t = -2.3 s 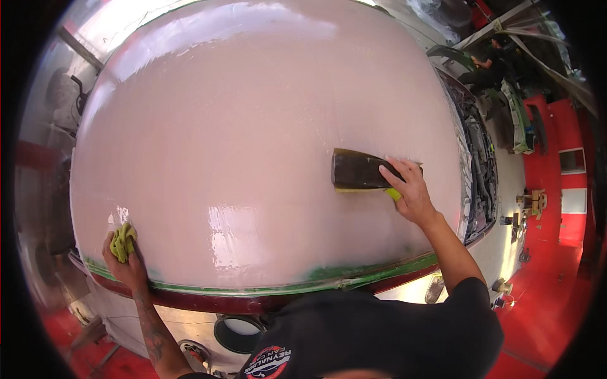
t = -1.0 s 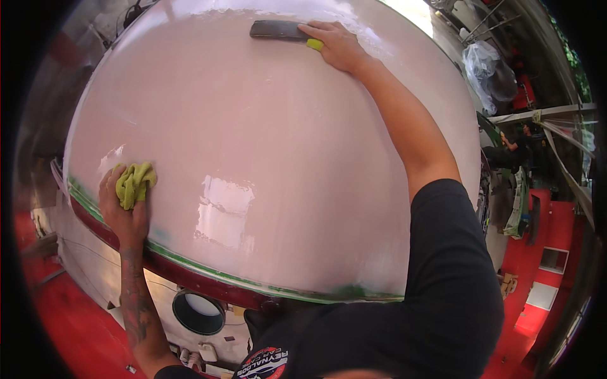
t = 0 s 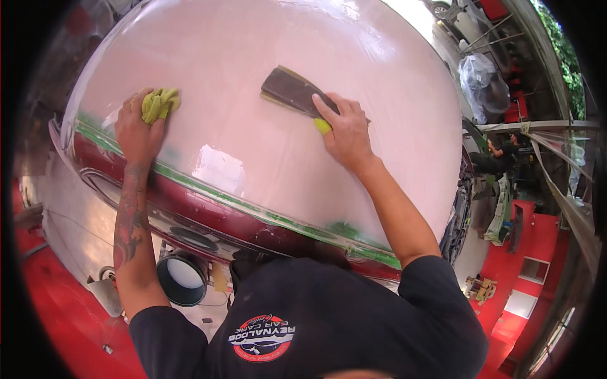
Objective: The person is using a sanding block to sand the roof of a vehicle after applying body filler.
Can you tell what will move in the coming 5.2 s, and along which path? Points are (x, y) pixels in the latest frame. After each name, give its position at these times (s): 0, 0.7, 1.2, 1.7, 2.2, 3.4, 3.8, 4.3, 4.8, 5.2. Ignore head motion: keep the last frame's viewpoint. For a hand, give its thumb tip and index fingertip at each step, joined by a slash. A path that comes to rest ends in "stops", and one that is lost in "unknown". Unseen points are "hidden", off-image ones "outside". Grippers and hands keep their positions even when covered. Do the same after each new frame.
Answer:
dark sanding block: (308, 99) (310, 135) (393, 72) (385, 174) (383, 189) (454, 172) (394, 219) (441, 130) (414, 136) (409, 123)
yellow-green cloth: (160, 104) (161, 105) (157, 106) (142, 108) (143, 104) (133, 106) (128, 106) (131, 112) (126, 114) (138, 111)
left hand: (159, 111)/(152, 88) (160, 110)/(153, 88) (157, 109)/(149, 88) (142, 111)/(135, 91) (141, 112)/(137, 88) (138, 104)/(125, 92) (135, 104)/(121, 92) (136, 111)/(125, 97) (133, 113)/(121, 98) (135, 119)/(130, 97)
right hand: (326, 126)/(315, 100) (332, 162)/(320, 133) (393, 95)/(398, 81) (388, 199)/(396, 179) (376, 213)/(388, 191) (444, 182)/(452, 177) (398, 239)/(409, 219) (437, 147)/(443, 136) (420, 159)/(424, 140) (410, 147)/(416, 129)

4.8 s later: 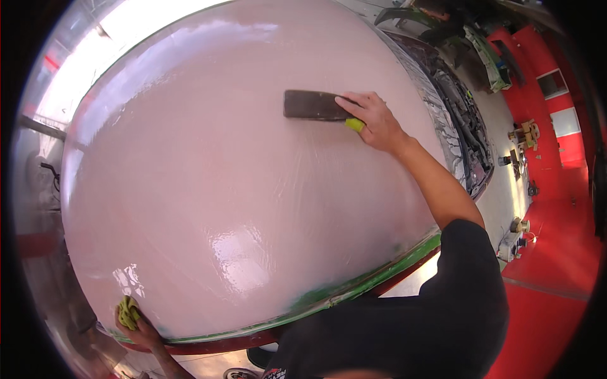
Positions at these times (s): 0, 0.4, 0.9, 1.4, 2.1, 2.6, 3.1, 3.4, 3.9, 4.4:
dark sanding block: (324, 106) (305, 100) (250, 57) (276, 235) (227, 249) (162, 103) (167, 219) (155, 118) (178, 146) (254, 248)
yellow-green cloth: (128, 313) (131, 306) (135, 309) (134, 306) (135, 301) (137, 302) (138, 306) (137, 300) (138, 304) (134, 302)
right hand: (354, 120)/(337, 99) (331, 121)/(317, 99) (276, 73)/(259, 58) (317, 226)/(276, 219) (264, 241)/(224, 235) (184, 118)/(170, 101) (194, 219)/(168, 208) (180, 128)/(165, 111) (207, 149)/(184, 136) (292, 242)/(253, 236)

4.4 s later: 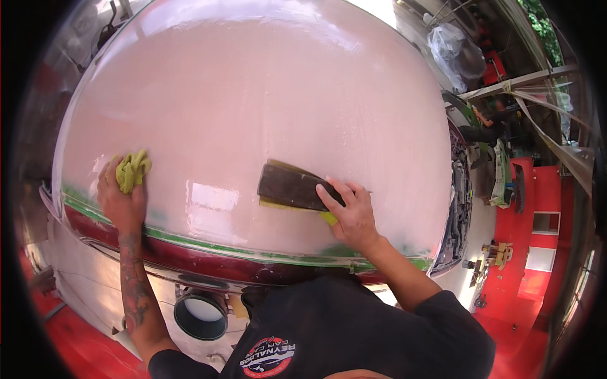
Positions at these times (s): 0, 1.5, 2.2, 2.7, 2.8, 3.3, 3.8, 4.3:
dark sanding block: (306, 190) (352, 232) (356, 229) (304, 216) (356, 225) (241, 202) (214, 168) (356, 216)
yellow-green cloth: (132, 171) (139, 158) (144, 155) (141, 153) (143, 155) (143, 151) (144, 151) (140, 155)
left hand: (132, 177)/(120, 156) (141, 162)/(124, 150) (142, 155)/(125, 147) (142, 152)/(127, 144) (142, 153)/(127, 145) (140, 153)/(127, 141) (141, 151)/(126, 141) (137, 157)/(123, 145)
right hand: (336, 204)/(320, 179) (360, 245)/(341, 239) (366, 245)/(348, 238) (325, 235)/(301, 229) (363, 243)/(346, 235) (274, 225)/(241, 215) (243, 193)/(213, 175) (371, 234)/(351, 225)

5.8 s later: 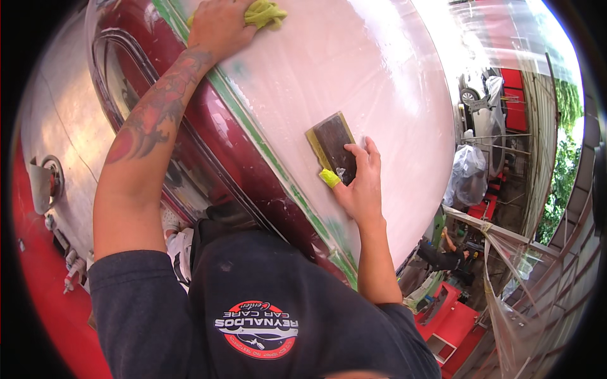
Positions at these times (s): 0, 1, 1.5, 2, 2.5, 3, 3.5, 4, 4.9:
dark sanding block: (341, 156) (361, 230) (331, 167) (294, 99) (342, 215) (337, 207) (327, 80) (357, 217) (349, 126)
right hand: (329, 172)/(349, 143) (351, 239)/(354, 220) (321, 184)/(321, 158) (281, 124)/(274, 90) (335, 227)/(331, 208) (334, 223)/(333, 197) (318, 103)/(311, 78) (356, 225)/(352, 203) (346, 145)/(339, 120)

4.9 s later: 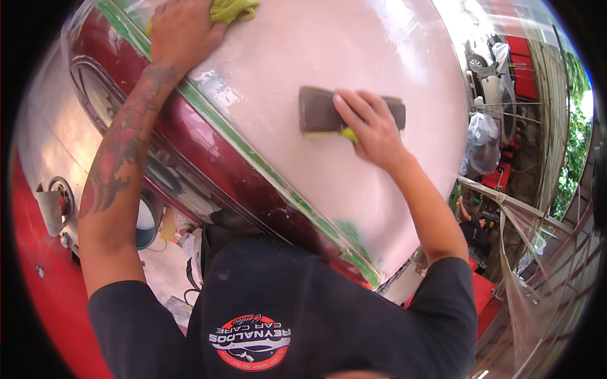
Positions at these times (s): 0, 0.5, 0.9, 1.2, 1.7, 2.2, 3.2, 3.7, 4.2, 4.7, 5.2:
dark sanding block: (351, 111) (369, 209) (338, 33) (364, 192) (341, 38) (360, 158) (315, 44) (356, 190) (345, 121) (403, 44) (324, 134)
yellow-green cloth: (233, 9) (225, 8) (234, 7) (222, 6) (233, 4) (227, 9) (233, 5) (222, 9) (216, 10) (220, 14) (216, 15)
left hand: (223, 13)/outside (216, 14)/outside (227, 9)/outside (218, 15)/outside (227, 11)/outside (221, 16)/outside (224, 9)/outside (215, 16)/outside (203, 18)/outside (208, 22)/outside (206, 22)/outside
right hand: (350, 131)/(338, 106) (366, 219)/(359, 202) (324, 40)/(320, 14) (362, 208)/(357, 186) (326, 44)/(326, 18) (359, 172)/(351, 146) (297, 54)/(294, 24) (355, 203)/(349, 181) (334, 135)/(335, 102) (390, 43)/(398, 28) (316, 149)/(311, 116)

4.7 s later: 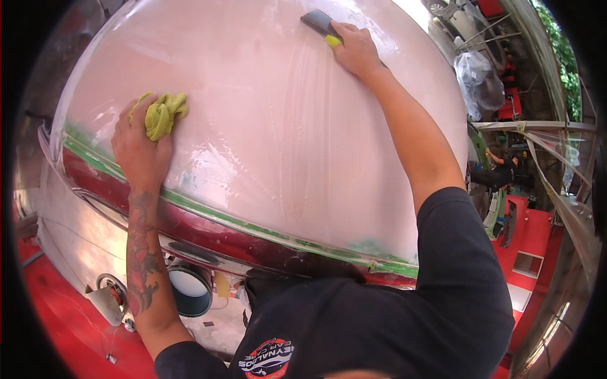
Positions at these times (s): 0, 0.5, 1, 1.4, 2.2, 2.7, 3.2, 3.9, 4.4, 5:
dark sanding block: (341, 38) (306, 170) (331, 91) (352, 78) (369, 83) (361, 178) (402, 71) (430, 121) (380, 224) (443, 186)
yellow-green cloth: (163, 114) (161, 116) (162, 116) (162, 119) (162, 121) (155, 119) (151, 122) (141, 122) (131, 117) (130, 114)
left hand: (159, 125)/(155, 94) (157, 125)/(152, 98) (161, 125)/(152, 99) (159, 129)/(153, 100) (158, 130)/(151, 102) (151, 124)/(145, 99) (143, 133)/(142, 101) (140, 126)/(134, 101) (127, 124)/(123, 100) (138, 111)/(124, 98)
right hand: (329, 45)/(329, 25) (306, 185)/(285, 161) (324, 102)/(319, 73) (344, 87)/(340, 61) (363, 91)/(359, 65) (356, 193)/(350, 165) (398, 81)/(401, 63) (424, 119)/(430, 106) (373, 235)/(379, 209) (433, 195)/(442, 183)

